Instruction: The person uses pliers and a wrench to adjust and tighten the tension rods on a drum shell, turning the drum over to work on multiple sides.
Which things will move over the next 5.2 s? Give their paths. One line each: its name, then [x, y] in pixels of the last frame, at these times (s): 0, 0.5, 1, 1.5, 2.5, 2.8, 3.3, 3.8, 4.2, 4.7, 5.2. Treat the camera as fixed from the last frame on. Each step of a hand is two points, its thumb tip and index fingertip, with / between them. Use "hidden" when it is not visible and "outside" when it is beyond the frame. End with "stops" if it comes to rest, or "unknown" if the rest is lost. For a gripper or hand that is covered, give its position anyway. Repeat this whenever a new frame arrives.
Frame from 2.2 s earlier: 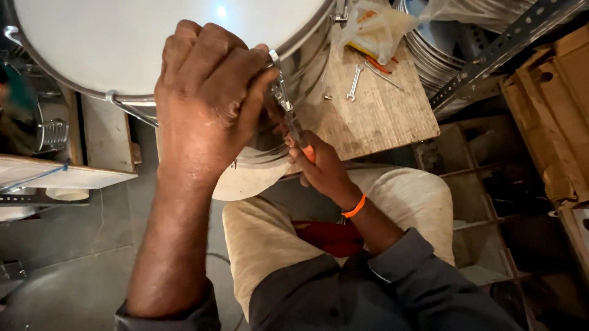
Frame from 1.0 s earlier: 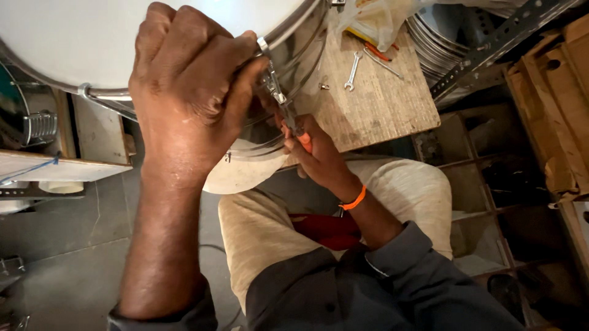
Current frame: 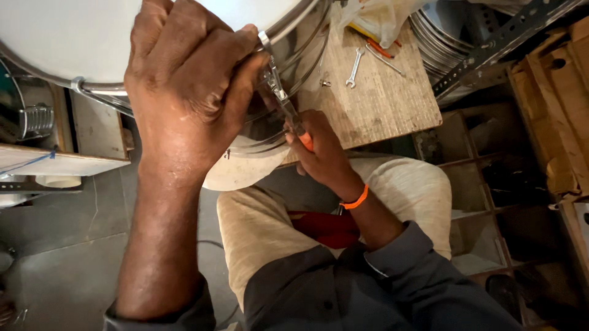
steel drum with white head: [187, 35] [182, 34] [178, 36] [178, 36] [179, 39] [176, 42] [173, 43] [173, 41] [172, 42] [172, 46] [173, 47]
left hand: [254, 61]/[246, 47] [248, 66]/[243, 44] [249, 63]/[240, 50] [251, 62]/[243, 50] [248, 65]/[239, 52] [245, 65]/[239, 50] [249, 71]/[241, 50] [245, 65]/[236, 53] [248, 68]/[239, 53] [249, 73]/[241, 55] [247, 68]/[239, 57]
right hand: [291, 133]/[292, 124] [284, 147]/[277, 145] [296, 131]/[302, 118] [289, 139]/[294, 135] [281, 149]/[275, 148] [283, 141]/[285, 133] [288, 153]/[285, 150] [281, 149]/[278, 141] [288, 151]/[274, 131] [287, 152]/[275, 133] [288, 155]/[274, 137]

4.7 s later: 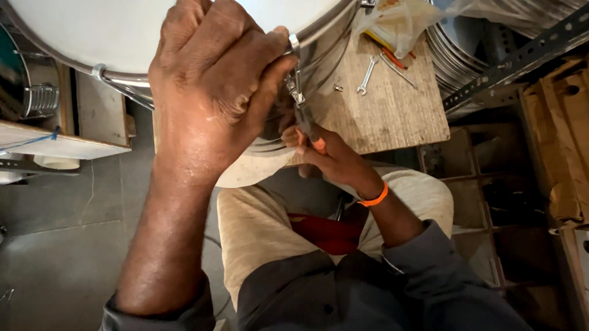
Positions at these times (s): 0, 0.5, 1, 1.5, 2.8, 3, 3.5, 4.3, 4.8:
orange-handled pliers: [311, 136] [309, 137] [310, 136] [309, 148] [310, 133] [306, 137] [304, 137] [311, 148] [312, 132]
left hand: [282, 66]/[277, 47] [280, 61]/[275, 49] [281, 68]/[276, 48] [279, 65]/[275, 43] [282, 62]/[277, 47] [277, 60]/[274, 46] [271, 64]/[264, 46] [267, 63]/[263, 49] [270, 65]/[265, 43]
right hand: [300, 149]/[289, 129] [300, 152]/[287, 132] [294, 148]/[293, 149] [300, 165]/[293, 155] [298, 144]/[291, 137] [296, 159]/[293, 159] [293, 154]/[286, 153] [308, 168]/[309, 178] [297, 141]/[297, 134]

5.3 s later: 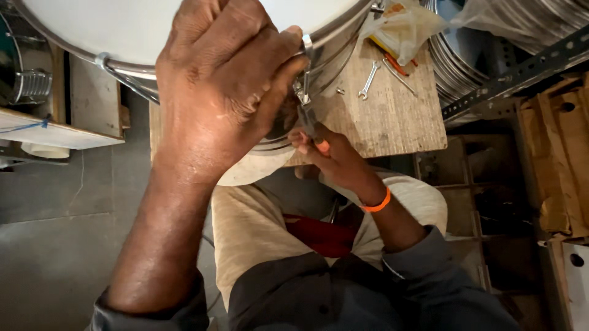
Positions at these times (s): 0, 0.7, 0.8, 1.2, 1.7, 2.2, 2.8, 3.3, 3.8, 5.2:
orange-handled pliers: [316, 136] [317, 147] [313, 149] [314, 133] [313, 149] [313, 133] [315, 135] [311, 137] [309, 140] [313, 157]
right hand: [301, 147]/[295, 134] [309, 167]/[311, 180] [305, 165]/[301, 181] [300, 142]/[296, 140] [305, 165]/[304, 177] [300, 141]/[296, 135] [299, 145]/[294, 136] [296, 151]/[293, 156] [294, 154]/[287, 149] [310, 173]/[310, 186]

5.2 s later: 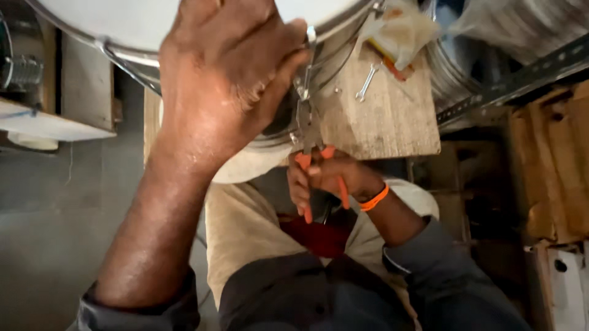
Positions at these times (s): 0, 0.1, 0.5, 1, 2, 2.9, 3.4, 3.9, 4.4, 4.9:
orange-handled pliers: [313, 152] [310, 143] [335, 122] [335, 131] [392, 158] [326, 143] [403, 123] [352, 145] [308, 132] [309, 125]
steel drum with white head: [221, 26] [219, 12] outside outside outside outside outside outside outside outside
left hand: [293, 63]/[292, 40] [299, 49]/[292, 30] outside [127, 32]/outside [202, 35]/outside [213, 36]/outside [288, 25]/[268, 16] [270, 46]/[264, 13] [289, 40]/[279, 8] [303, 37]/[273, 28]
right hand: [310, 168]/[309, 181] [302, 163]/[296, 175] [316, 128]/[315, 131] [314, 139]/[317, 120] [349, 138]/[343, 115] [294, 148]/[295, 148] [355, 106]/[356, 105] [327, 148]/[327, 143] [297, 139]/[297, 125] [298, 129]/[307, 117]

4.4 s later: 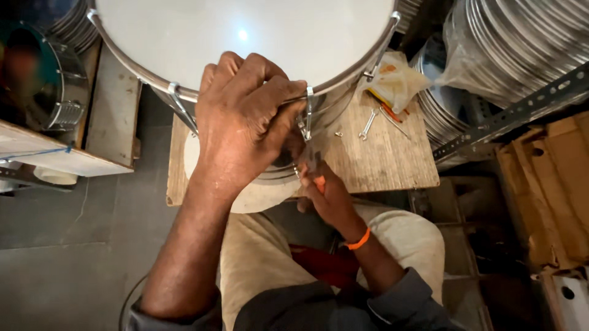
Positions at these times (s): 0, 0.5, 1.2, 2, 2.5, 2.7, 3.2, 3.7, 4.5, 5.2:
orange-handled pliers: [315, 173] [316, 167] [309, 179] [311, 186] [309, 170] [315, 169] [309, 173] [312, 183] [315, 173] [309, 164]
steel drum with white head: [248, 63] [248, 69] [247, 74] [246, 80] stops
left hand: [305, 106]/[299, 87] [315, 104]/[294, 99] [316, 101]/[295, 94] [312, 107]/[294, 95] [312, 108]/[293, 100] [313, 107]/[295, 97] stops
right hand: [305, 179]/[305, 168] [307, 171]/[314, 160] [302, 195]/[291, 201] [305, 195]/[300, 206] [297, 178]/[294, 167] [299, 179]/[296, 177] [297, 183]/[293, 175] [306, 194]/[297, 201] [302, 176]/[304, 166] [296, 170]/[298, 163]

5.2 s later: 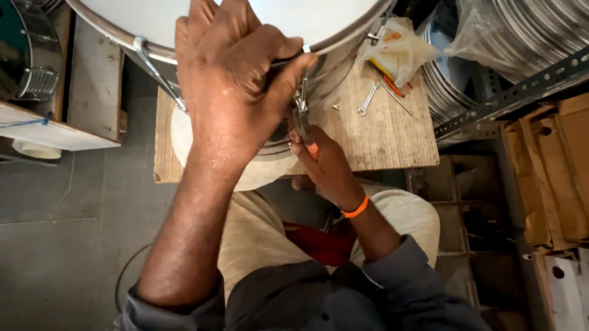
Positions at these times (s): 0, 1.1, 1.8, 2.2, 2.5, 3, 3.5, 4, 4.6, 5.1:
orange-handled pliers: [307, 140] [306, 148] [302, 144] [303, 147] [304, 143] [305, 159] [302, 145] [276, 182] [350, 193] [343, 177]
steel drum with white head: [234, 37] [242, 35] [238, 36] [237, 37] [237, 37] [237, 35] [238, 37] [220, 27] outside [232, 1]
left hand: [315, 67]/[291, 54] [309, 69]/[291, 60] [313, 73]/[289, 63] [311, 71]/[287, 61] [308, 75]/[287, 61] [306, 72]/[284, 59] [302, 73]/[282, 63] [298, 67]/[273, 57] [180, 113]/[153, 95] [183, 97]/[170, 105]
right hand: [293, 145]/[295, 138] [292, 154]/[290, 137] [293, 158]/[285, 146] [292, 161]/[280, 142] [293, 156]/[284, 144] [298, 171]/[293, 180] [289, 156]/[282, 144] [269, 197]/[281, 203] [340, 204]/[339, 207] [331, 185]/[330, 185]

